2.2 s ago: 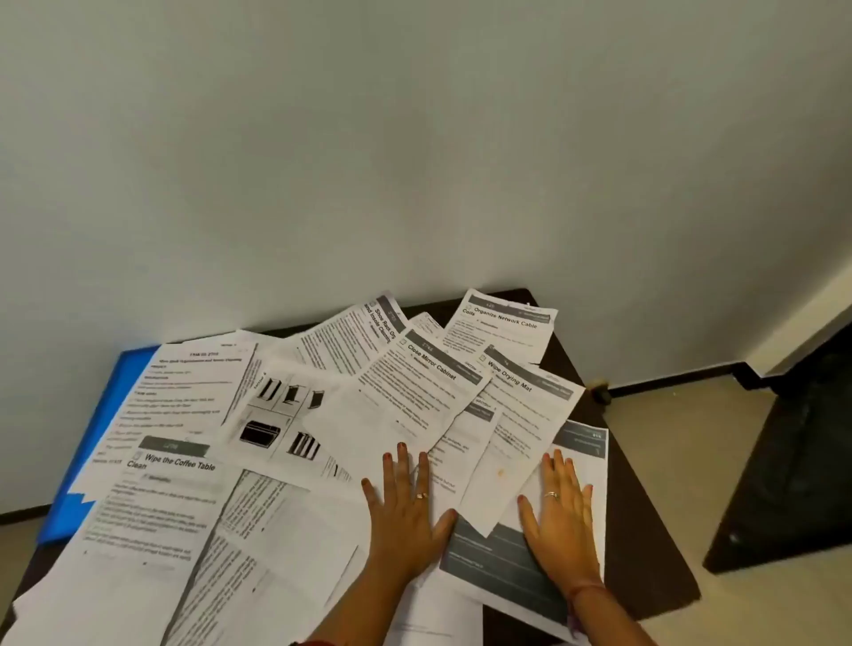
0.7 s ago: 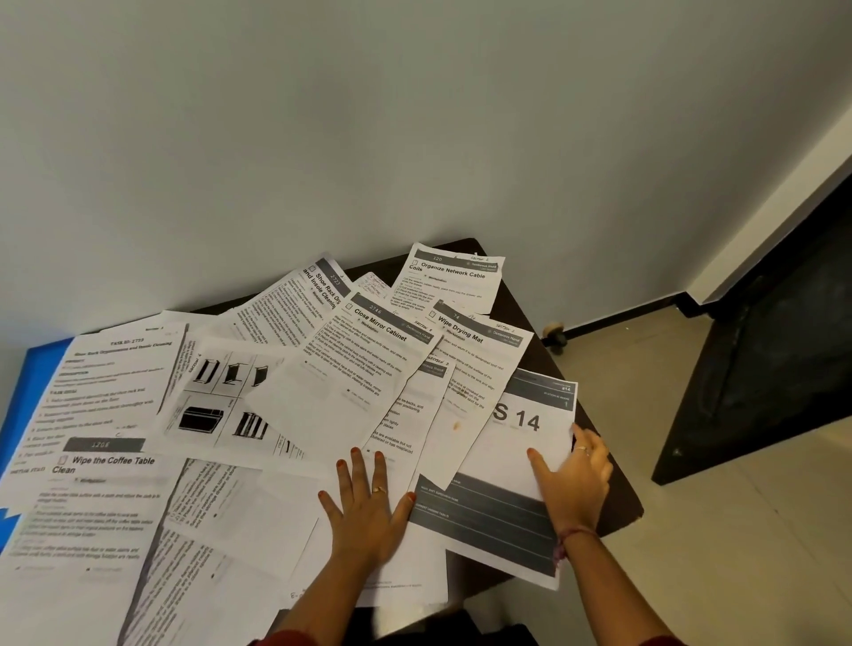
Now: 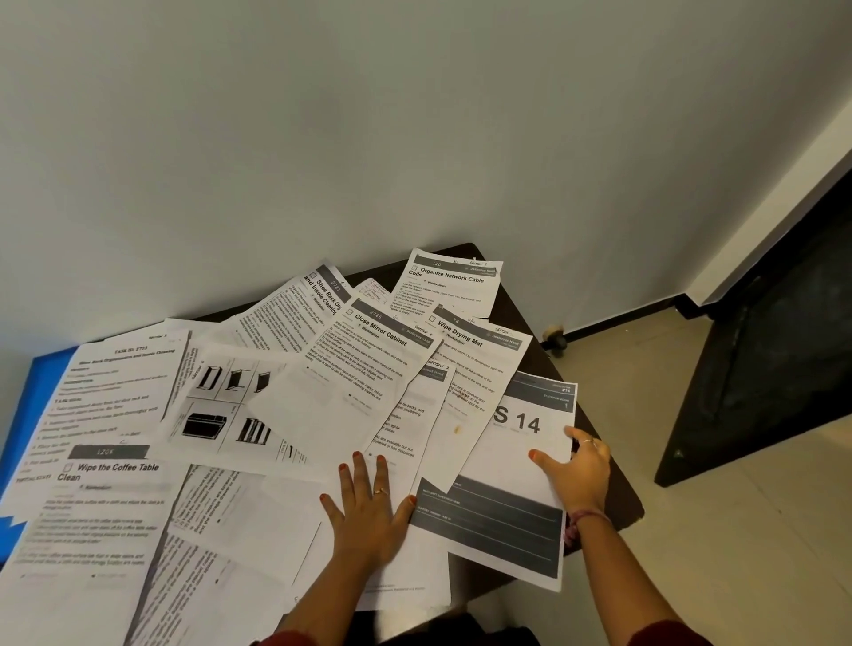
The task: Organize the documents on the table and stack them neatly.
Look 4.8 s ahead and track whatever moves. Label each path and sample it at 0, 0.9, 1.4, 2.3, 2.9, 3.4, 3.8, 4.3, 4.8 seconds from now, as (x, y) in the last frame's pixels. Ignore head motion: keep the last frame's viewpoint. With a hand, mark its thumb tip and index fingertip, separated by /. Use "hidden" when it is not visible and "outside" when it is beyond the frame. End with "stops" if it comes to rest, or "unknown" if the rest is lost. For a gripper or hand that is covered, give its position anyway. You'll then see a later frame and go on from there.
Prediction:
WS 14 cover sheet: (503, 472) (583, 457) (550, 462) (417, 409) (426, 399) (425, 393) (390, 386) (336, 410) (331, 450)
Organize Network Cable Coils sheet: (447, 290) (447, 290) (447, 290) (447, 290) (443, 289) (448, 260) (440, 220) (387, 218) (364, 279)
left hand: (417, 488)/(373, 453) (421, 457)/(394, 427) (428, 411)/(431, 401) (369, 362)/(371, 365) (377, 361)/(382, 362) (371, 353)/(373, 360) (326, 355)/(330, 354) (242, 360)/(249, 355) (241, 411)/(245, 407)
right hand: (530, 451)/(562, 433) (651, 423)/(650, 402) (626, 423)/(631, 394) (504, 334)/(503, 328) (485, 293)/(486, 294) (495, 250)/(499, 247) (502, 190)/(507, 181) (479, 192)/(478, 186) (438, 316)/(437, 312)

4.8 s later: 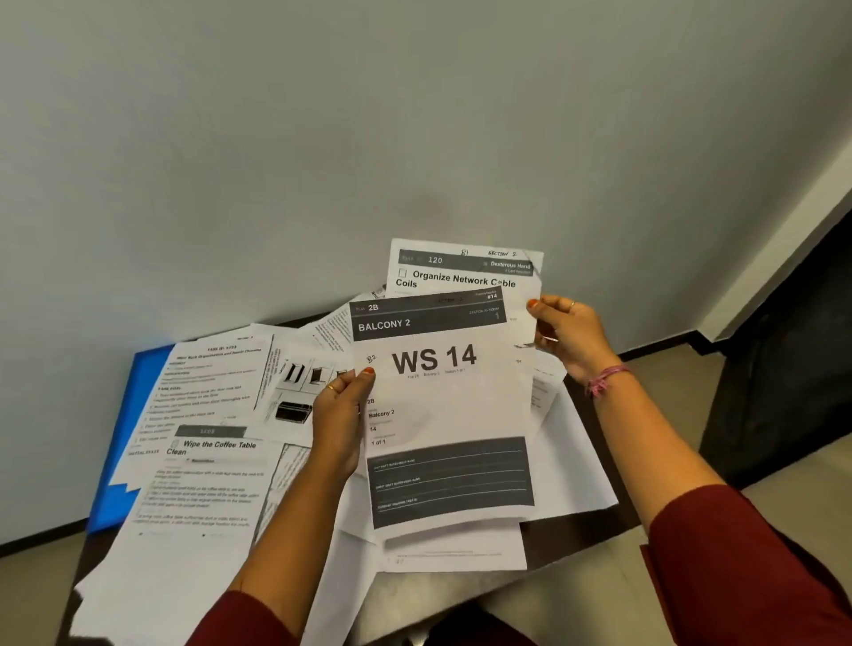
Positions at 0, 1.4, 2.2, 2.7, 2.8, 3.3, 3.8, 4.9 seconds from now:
WS 14 cover sheet: (442, 410) (470, 463) (463, 461) (423, 464) (416, 465) (409, 467) (452, 461) (449, 462)
Close Mirror Cabinet sheet: (420, 352) (420, 352) (420, 352) (420, 352) (420, 352) (420, 352) (415, 356) (534, 371)
left hand: (371, 374)/(374, 372) (420, 427)/(409, 416) (400, 420)/(406, 421) (362, 424)/(367, 426) (358, 424)/(364, 427) (358, 420)/(362, 423) (353, 394)/(329, 392) (389, 404)/(386, 404)
right hand: (528, 305)/(528, 301) (500, 401)/(496, 391) (497, 400)/(497, 393) (464, 374)/(471, 355) (443, 369)/(440, 353) (404, 375)/(398, 373) (455, 369)/(450, 370) (450, 375)/(443, 375)

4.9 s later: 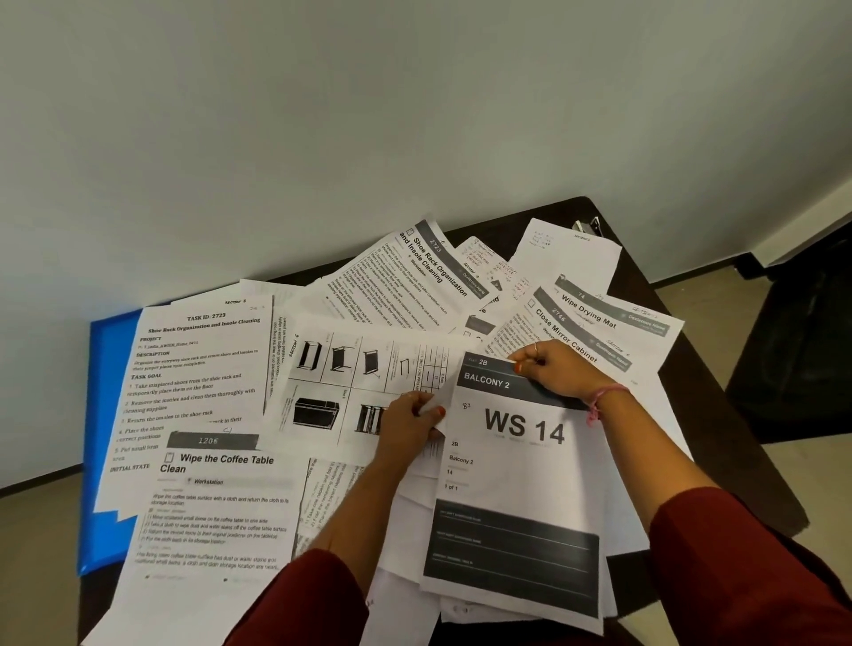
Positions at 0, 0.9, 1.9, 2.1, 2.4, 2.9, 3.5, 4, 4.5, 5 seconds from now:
WS 14 cover sheet: (519, 482) (553, 488) (551, 450) (551, 454) (551, 467) (556, 472) (562, 484) (542, 486) (489, 473) (484, 479)
Charging Small Items sheet: hidden hidden (489, 291) (493, 286) (511, 277) (551, 181) (490, 227) (415, 377) (390, 410) (382, 428)
left hand: (440, 407)/(436, 404) (468, 379)/(454, 388) (501, 275)/(497, 270) (500, 266)/(501, 261) (519, 234)/(519, 231) (589, 83)/(588, 71) outside (484, 263)/(489, 259) (442, 314)/(449, 305) (332, 378)/(333, 379)
right hand: (518, 366)/(507, 363) (553, 368)/(541, 366) (551, 350)/(544, 352) (553, 351)/(543, 352) (554, 355)/(542, 355) (563, 351)/(544, 343) (560, 343)/(532, 336) (509, 336)/(489, 334) (451, 361)/(437, 360) (441, 367)/(428, 367)

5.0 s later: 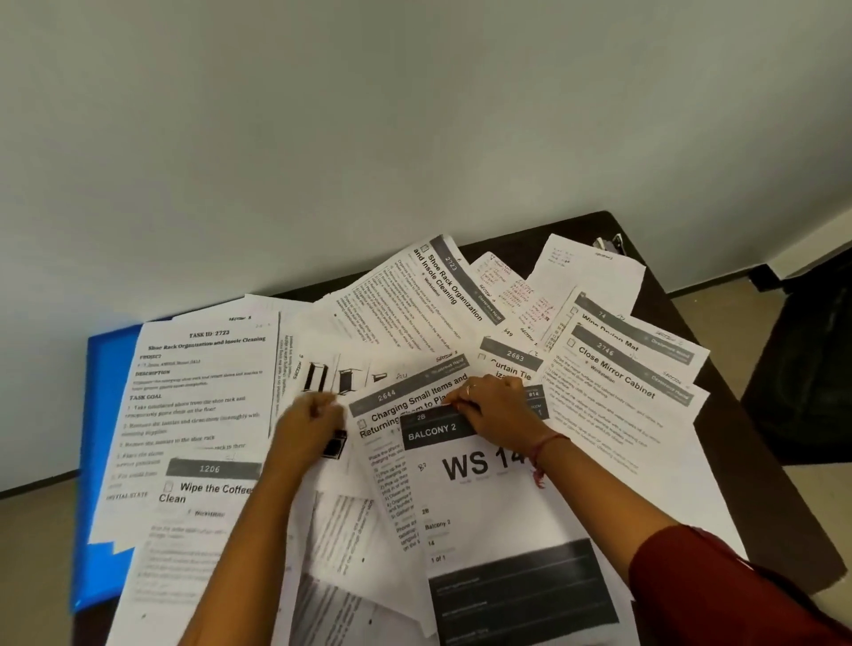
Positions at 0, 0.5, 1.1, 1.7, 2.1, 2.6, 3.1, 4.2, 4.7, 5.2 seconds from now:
WS 14 cover sheet: (501, 519) (460, 496) (444, 473) (432, 503) (425, 563) (430, 598) (428, 596) (364, 612) outside outside
Charging Small Items sheet: (393, 459) (348, 423) hidden hidden hidden hidden hidden hidden hidden hidden
Wipe the Coffee Table sheet: (193, 559) (193, 559) (193, 559) (193, 559) (193, 559) (193, 559) outside outside outside outside
left hand: (341, 405)/(341, 405) (365, 450)/(364, 442) (371, 449)/(369, 435) (343, 469)/(340, 455) (330, 521)/(332, 503) (293, 586)/(290, 567) (283, 602)/(218, 573) (112, 631)/(80, 644) outside outside
right hand: (455, 396)/(442, 394) (408, 378)/(395, 378) (387, 358)/(374, 359) (371, 374)/(378, 372) (370, 421)/(374, 415) (383, 458)/(382, 456) (397, 458)/(394, 460) (325, 474)/(327, 474) (221, 507)/(228, 503) (202, 506)/(211, 508)

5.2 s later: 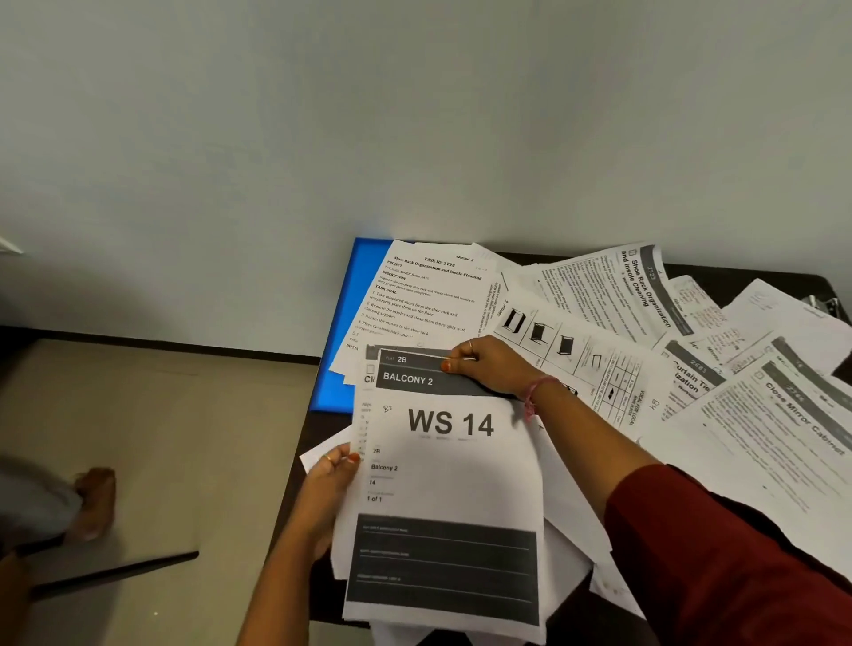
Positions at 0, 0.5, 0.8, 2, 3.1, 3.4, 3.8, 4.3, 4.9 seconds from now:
WS 14 cover sheet: (449, 486) (501, 511) (498, 505) (514, 478) (701, 527) (738, 533) (752, 537) (784, 516) (775, 482)
Wipe the Coffee Table sheet: (359, 446) (428, 454) hidden hidden hidden hidden hidden hidden hidden
left hand: (358, 454)/(370, 451) (428, 478)/(442, 478) (435, 472)/(430, 467) (444, 465)/(442, 455) (640, 506)/(630, 487) (678, 513)/(665, 499) (691, 504)/(679, 490) (737, 472)/(726, 464) (735, 429)/(707, 428)
right hand: (443, 364)/(443, 370) (505, 392)/(510, 400) (501, 389)/(504, 398) (559, 443)/(558, 423) (751, 507)/(747, 480) (798, 509)/(788, 493) (820, 518)/(804, 506) outside (842, 510)/outside

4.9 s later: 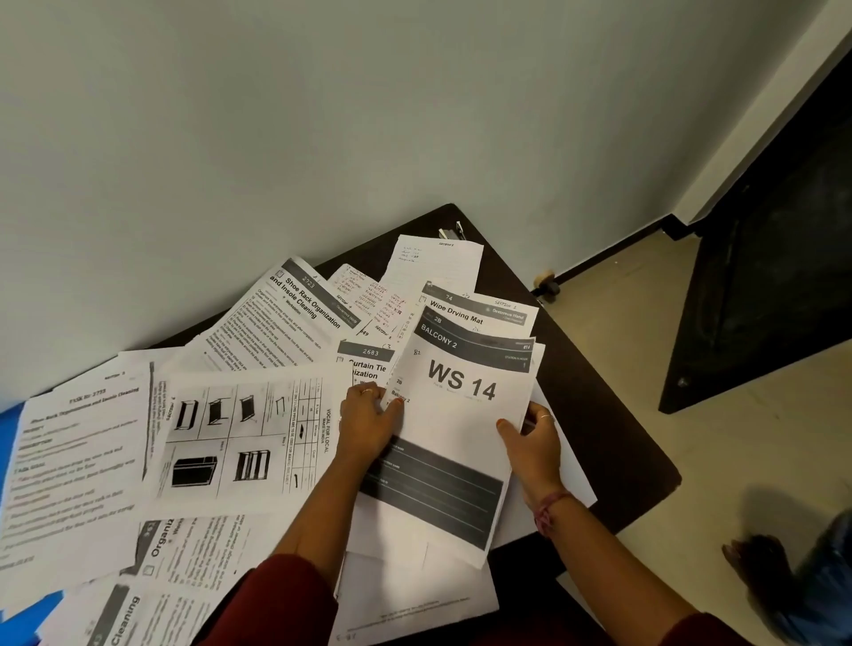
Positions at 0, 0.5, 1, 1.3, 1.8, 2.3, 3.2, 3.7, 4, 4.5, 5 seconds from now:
WS 14 cover sheet: (449, 426) (456, 418) (424, 482) (392, 541) (351, 577) (323, 581) (247, 638) outside (231, 636) (294, 535) (309, 474)
left hand: (400, 401)/(387, 410) (405, 389)/(397, 395) (355, 476)/(365, 475) (316, 542)/(308, 527) (283, 577)/(278, 550) (252, 594)/(236, 562) outside/(170, 637) outside outside/(161, 642) outside (203, 577)/(206, 562)
right hand: (499, 417)/(518, 405) (507, 411)/(525, 399) (475, 436)/(473, 421) (430, 481)/(433, 458) (381, 509)/(387, 487) (345, 530)/(356, 496) (263, 577)/(276, 548) (241, 602)/(250, 575) (249, 583)/(257, 559) (317, 516)/(331, 492) (327, 456)/(340, 436)

